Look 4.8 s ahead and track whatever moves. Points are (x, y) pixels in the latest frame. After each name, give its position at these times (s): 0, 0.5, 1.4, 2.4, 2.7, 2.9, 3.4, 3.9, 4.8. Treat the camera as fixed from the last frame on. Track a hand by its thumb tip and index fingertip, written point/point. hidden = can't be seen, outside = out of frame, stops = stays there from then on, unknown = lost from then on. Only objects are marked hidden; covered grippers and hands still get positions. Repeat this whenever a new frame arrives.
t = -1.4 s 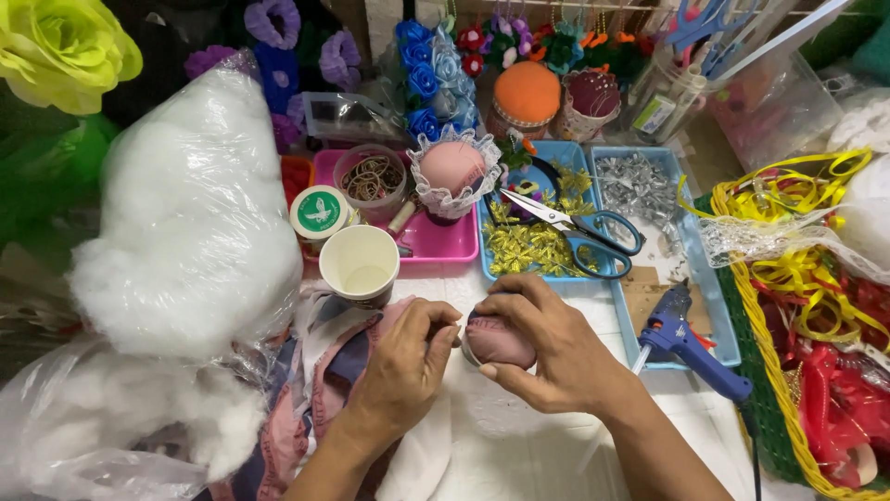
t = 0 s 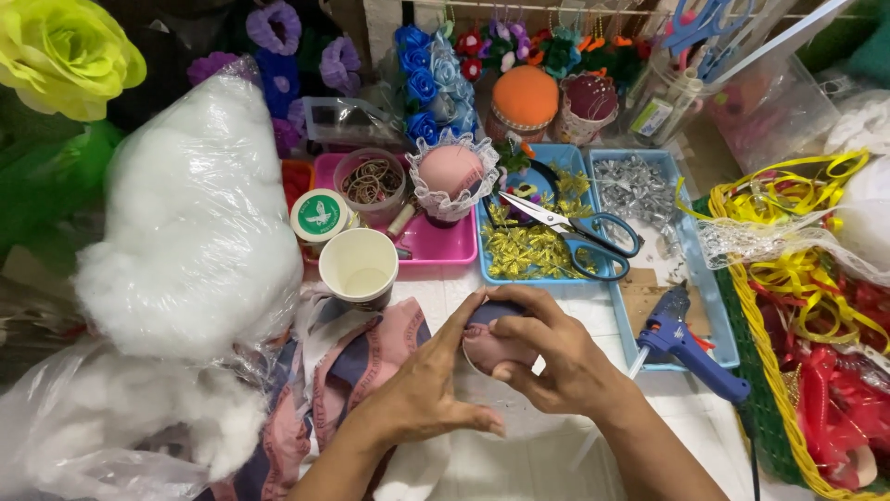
left hand: (505, 429)/(482, 288) (518, 376)/(481, 295) (522, 379)/(475, 300) (518, 373)/(472, 298) (513, 368)/(473, 297) (515, 370)/(475, 299) (521, 374)/(481, 304) (517, 374)/(482, 306) (509, 364)/(475, 306)
right hand: (499, 372)/(491, 326) (482, 380)/(467, 332) (504, 385)/(496, 329) (508, 368)/(496, 302) (498, 358)/(492, 305) (503, 359)/(497, 298) (502, 374)/(495, 303) (493, 373)/(493, 302) (467, 370)/(480, 325)

